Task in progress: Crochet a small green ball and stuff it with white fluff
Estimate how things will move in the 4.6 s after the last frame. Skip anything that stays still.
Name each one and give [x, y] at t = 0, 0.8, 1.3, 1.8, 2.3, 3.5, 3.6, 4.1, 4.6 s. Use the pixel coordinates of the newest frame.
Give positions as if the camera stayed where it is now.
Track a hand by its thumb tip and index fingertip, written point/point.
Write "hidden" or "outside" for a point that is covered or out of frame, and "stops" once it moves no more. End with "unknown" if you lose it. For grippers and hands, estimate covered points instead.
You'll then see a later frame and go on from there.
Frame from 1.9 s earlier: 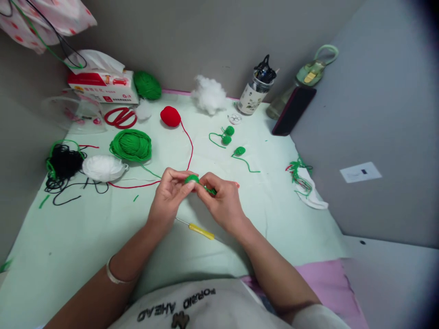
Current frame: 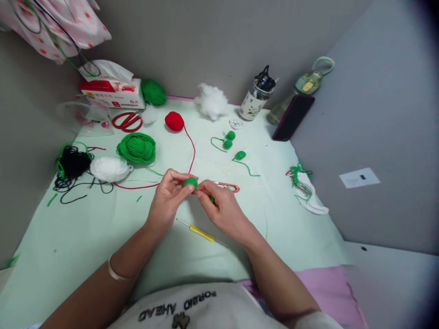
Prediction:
small green crochet ball: [191, 184] [198, 187] [208, 218] [201, 196] [195, 189] [154, 171] [159, 174] [178, 190] [174, 186]
left hand: [196, 185]/[187, 181] [202, 191]/[198, 183] [212, 223]/[217, 214] [203, 201]/[206, 189] [202, 195]/[201, 188] [153, 167]/[158, 166] [157, 169]/[163, 170] [178, 183]/[183, 187] [173, 182]/[178, 184]
right hand: [198, 193]/[200, 202] [203, 188]/[208, 197] [218, 207]/[225, 215] [209, 173]/[212, 191] [201, 168]/[206, 186] [289, 146]/[288, 149] [268, 151]/[271, 149] [201, 170]/[200, 175] [218, 167]/[215, 167]

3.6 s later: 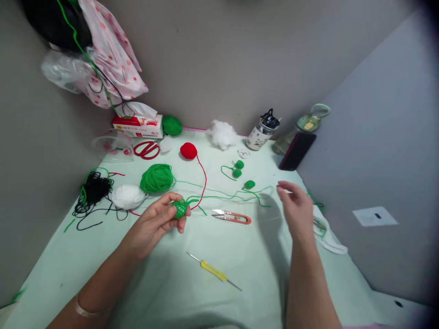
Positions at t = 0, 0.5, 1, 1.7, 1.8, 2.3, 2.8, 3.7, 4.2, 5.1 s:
small green crochet ball: [180, 208] [197, 225] [194, 222] [193, 222] [191, 220] [187, 214] [197, 219] [199, 220] [201, 222] [201, 224]
yellow-handled crochet hook: [213, 271] [213, 271] [213, 271] [213, 271] [213, 271] [216, 266] [238, 211] [244, 208] [241, 212] [241, 212]
left hand: [179, 205]/[182, 203] [198, 219]/[200, 222] [193, 217]/[196, 218] [192, 217]/[197, 216] [191, 216]/[195, 214] [187, 211]/[190, 208] [197, 215]/[199, 215] [202, 218]/[201, 216] [204, 220]/[202, 218] [204, 220]/[204, 218]
right hand: [280, 187]/[283, 184] [219, 205]/[217, 210] [233, 201]/[229, 200] [266, 188]/[268, 185] [259, 193]/[263, 188] [207, 263]/[209, 268] [243, 204]/[236, 199] [247, 207]/[242, 203] [246, 213]/[241, 206] [244, 211]/[240, 206]

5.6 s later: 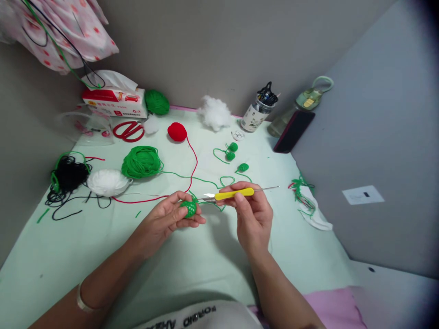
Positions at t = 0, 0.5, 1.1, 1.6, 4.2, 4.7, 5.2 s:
small green crochet ball: [189, 209] [191, 211] [194, 214] [193, 212] [220, 198] [220, 200] [234, 218]
yellow-handled crochet hook: [235, 194] [229, 196] [234, 193] [242, 193] [244, 190] [249, 190] [280, 204]
right hand: [238, 193]/[234, 188] [231, 194]/[227, 190] [237, 191]/[235, 188] [246, 190]/[242, 190] [225, 190]/[223, 189] [227, 190]/[225, 190] [244, 206]/[237, 205]

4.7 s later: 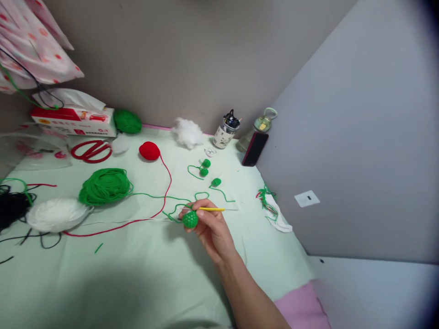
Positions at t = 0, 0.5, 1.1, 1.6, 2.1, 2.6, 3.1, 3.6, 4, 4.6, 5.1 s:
small green crochet ball: [190, 219] [200, 237] [205, 235] [195, 223] [187, 221] [186, 226] [187, 228] [186, 232] [182, 232] [184, 232] [184, 235]
yellow-handled crochet hook: [211, 209] [223, 219] [229, 219] [225, 219] [220, 226] [223, 219] [226, 210] [232, 208] [223, 226] [237, 217] [237, 213]
right hand: [196, 210]/[194, 209] [209, 224]/[204, 224] [212, 222]/[209, 225] [202, 214]/[202, 213] [197, 216]/[193, 214] [203, 216]/[196, 215] [210, 212]/[203, 213] [215, 214]/[206, 219] [203, 230]/[193, 232] [211, 221]/[201, 226] [217, 220]/[208, 227]

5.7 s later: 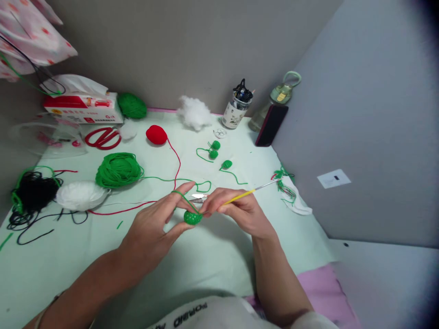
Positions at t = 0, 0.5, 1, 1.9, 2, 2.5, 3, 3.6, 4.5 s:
small green crochet ball: [192, 217] [186, 209] [188, 213] [193, 214] [191, 215] [187, 218] [187, 214] [183, 218] [187, 217]
yellow-handled crochet hook: [239, 196] [239, 253] [246, 211] [226, 267] [231, 260] [240, 222] [239, 250] [240, 263] [242, 251]
left hand: [195, 215]/[195, 202] [192, 211]/[174, 179] [192, 216]/[173, 175] [199, 223]/[176, 173] [197, 225]/[178, 173] [192, 229]/[176, 171] [193, 219]/[161, 169] [186, 220]/[182, 174] [196, 219]/[166, 170]
right hand: [214, 207]/[206, 216] [205, 223]/[190, 220] [217, 209]/[208, 209] [200, 222]/[189, 224] [203, 222]/[188, 223] [208, 217]/[195, 213] [213, 225]/[194, 219] [211, 235]/[188, 230] [215, 229]/[199, 221]

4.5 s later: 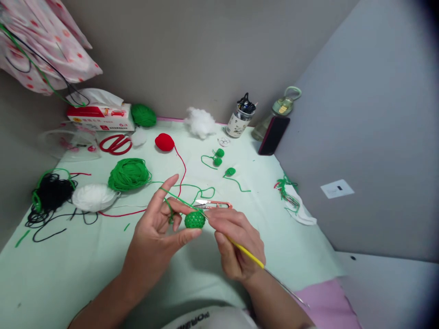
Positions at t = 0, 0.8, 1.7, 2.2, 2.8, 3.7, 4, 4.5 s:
yellow-handled crochet hook: [247, 253] [246, 243] [248, 258] [251, 240] [244, 210] [250, 227] [242, 266] [233, 199]
left hand: [203, 222]/[175, 176] [194, 220]/[180, 184] [200, 223]/[192, 208] [200, 223]/[191, 209] [194, 221]/[181, 192] [196, 217]/[170, 175] [192, 213]/[183, 181] [195, 218]/[190, 186]
right hand: [221, 232]/[206, 223] [217, 226]/[207, 216] [221, 234]/[207, 226] [224, 228]/[212, 220] [227, 207]/[215, 208] [223, 220]/[210, 216] [213, 236]/[201, 229] [228, 194]/[217, 198]

